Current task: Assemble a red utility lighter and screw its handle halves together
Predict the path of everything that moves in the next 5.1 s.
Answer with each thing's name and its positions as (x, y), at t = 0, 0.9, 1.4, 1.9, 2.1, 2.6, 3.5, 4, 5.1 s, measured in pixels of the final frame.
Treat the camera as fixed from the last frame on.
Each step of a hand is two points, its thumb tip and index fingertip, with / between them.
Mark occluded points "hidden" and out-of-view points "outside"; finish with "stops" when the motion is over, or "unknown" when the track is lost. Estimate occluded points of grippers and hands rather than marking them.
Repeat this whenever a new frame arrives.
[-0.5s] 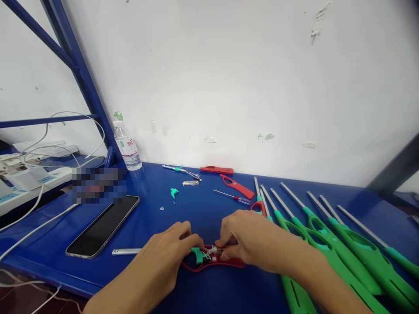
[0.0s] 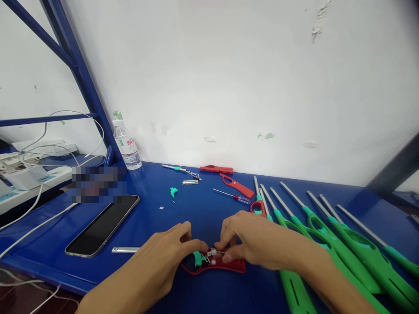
red handle cover half: (238, 187) (238, 187) (238, 187) (236, 186) (235, 186) (236, 179) (200, 226) (210, 225) (209, 254)
left hand: (170, 254)/(206, 248) (171, 257)/(212, 269) (173, 255)/(214, 264) (174, 240)/(196, 241) (169, 238)/(186, 242) (164, 218)/(170, 228) (172, 230)/(185, 216) (176, 228)/(191, 217) (175, 248)/(187, 250)
right hand: (225, 259)/(216, 258) (225, 263)/(216, 258) (225, 215)/(226, 218) (243, 197)/(244, 190) (242, 195)/(244, 188) (242, 183)/(241, 182) (216, 237)/(217, 243) (214, 213)/(220, 247) (217, 279)/(222, 251)

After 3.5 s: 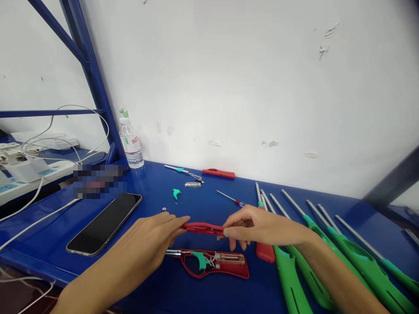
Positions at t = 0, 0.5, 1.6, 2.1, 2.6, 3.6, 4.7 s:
red utility lighter body with metal nozzle: (204, 263) (204, 263) (203, 266) (202, 265) (203, 264) (204, 263) (202, 250)
red handle cover half: (209, 229) (220, 229) (217, 258) (215, 261) (218, 262) (218, 261) (213, 244)
left hand: (177, 231)/(189, 219) (182, 230)/(195, 219) (178, 250)/(190, 252) (175, 253)/(190, 255) (177, 252)/(186, 255) (177, 250)/(188, 255) (186, 245)/(192, 250)
right hand: (223, 241)/(222, 247) (222, 217)/(225, 251) (223, 284)/(226, 256) (223, 294)/(222, 255) (226, 282)/(242, 255) (228, 286)/(220, 251) (209, 252)/(220, 253)

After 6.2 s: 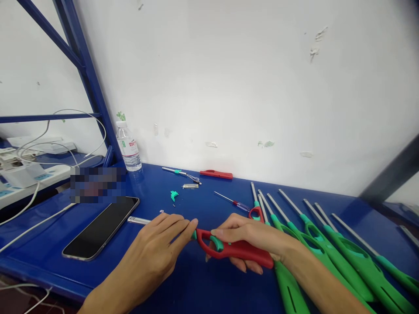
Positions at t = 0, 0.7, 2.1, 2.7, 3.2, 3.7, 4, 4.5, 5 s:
red utility lighter body with metal nozzle: (216, 244) (216, 236) (215, 240) (205, 223) (204, 235) (199, 240) stops
red handle cover half: (232, 249) (227, 231) (227, 242) hidden hidden hidden hidden hidden hidden
small screwdriver with red and purple handle: (234, 202) (234, 202) (234, 202) (234, 202) (234, 202) (232, 207) (231, 207) (220, 217) (222, 206)
left hand: (180, 230)/(198, 225) (195, 234)/(199, 225) (189, 245)/(197, 246) (187, 222)/(179, 244) (194, 243)/(200, 226) (167, 212)/(174, 203) (163, 217)/(177, 206) (166, 218)/(177, 222) (169, 219)/(182, 217)
right hand: (210, 229)/(215, 262) (216, 241)/(233, 248) (210, 232)/(229, 250) (217, 218)/(216, 220) (221, 212)/(221, 221) (231, 208)/(233, 205) (230, 209)/(232, 206) (222, 216)/(223, 217) (226, 205)/(224, 209)

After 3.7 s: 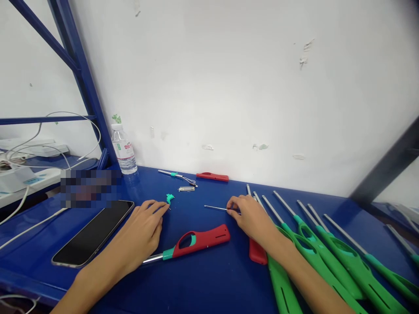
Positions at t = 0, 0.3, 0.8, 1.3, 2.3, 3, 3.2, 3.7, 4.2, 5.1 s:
small screwdriver with red and purple handle: (227, 209) (227, 210) (215, 220) (218, 208) (221, 209) (216, 209) (216, 210) (219, 211) (236, 211) (267, 221)
left hand: (162, 216)/(170, 207) (158, 221)/(173, 209) (161, 222)/(173, 225) (164, 223)/(178, 221) (188, 228)/(196, 216) (190, 231)/(197, 205) (190, 231)/(197, 206) (192, 234)/(202, 209) (209, 232)/(218, 208) (222, 228)/(225, 209)
right hand: (227, 211)/(229, 207) (226, 212)/(228, 208) (218, 219)/(218, 220) (221, 208)/(219, 211) (221, 191)/(222, 194) (217, 196)/(219, 198) (215, 197)/(217, 201) (219, 198)/(214, 190) (228, 191)/(219, 188) (235, 184)/(227, 209)

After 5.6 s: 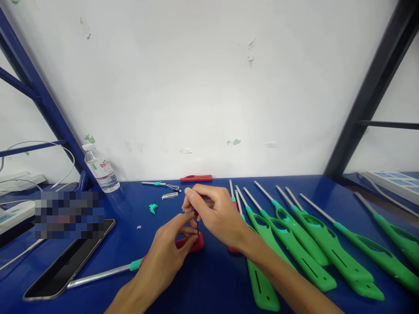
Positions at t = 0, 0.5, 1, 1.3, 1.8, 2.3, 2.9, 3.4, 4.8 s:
red utility lighter body with metal nozzle: (183, 243) (178, 250) (180, 249) (182, 248) stops
small screwdriver with red and purple handle: (197, 216) (196, 218) (191, 212) (189, 212) (193, 214) (193, 212) (193, 215) (192, 214) (190, 217)
left hand: (194, 232)/(201, 220) (172, 255)/(179, 240) stops
right hand: (185, 190)/(185, 213) (185, 200)/(174, 193) (182, 204)/(172, 196) (185, 199)/(172, 193) (186, 202)/(179, 199) (187, 199)/(179, 197) (183, 203)/(187, 210) (189, 186)/(189, 210) (185, 198)/(190, 209)

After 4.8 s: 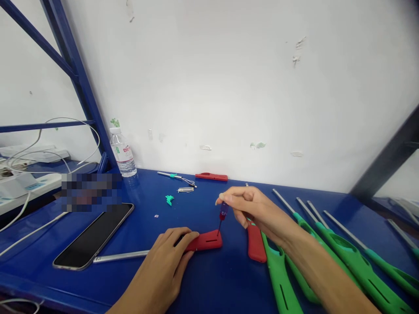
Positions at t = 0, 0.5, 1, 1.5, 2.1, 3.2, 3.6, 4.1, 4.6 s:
small screwdriver with red and purple handle: (222, 216) (223, 217) (224, 216) (221, 214) (223, 215) (223, 214) (223, 213) (218, 202) (213, 212)
right hand: (219, 195)/(219, 207) (217, 196)/(218, 214) (215, 195)/(213, 207) (213, 197)/(226, 210) (216, 193)/(216, 210) (211, 198)/(225, 207) (212, 193)/(227, 205) (221, 198)/(223, 201) (221, 219)/(219, 213)

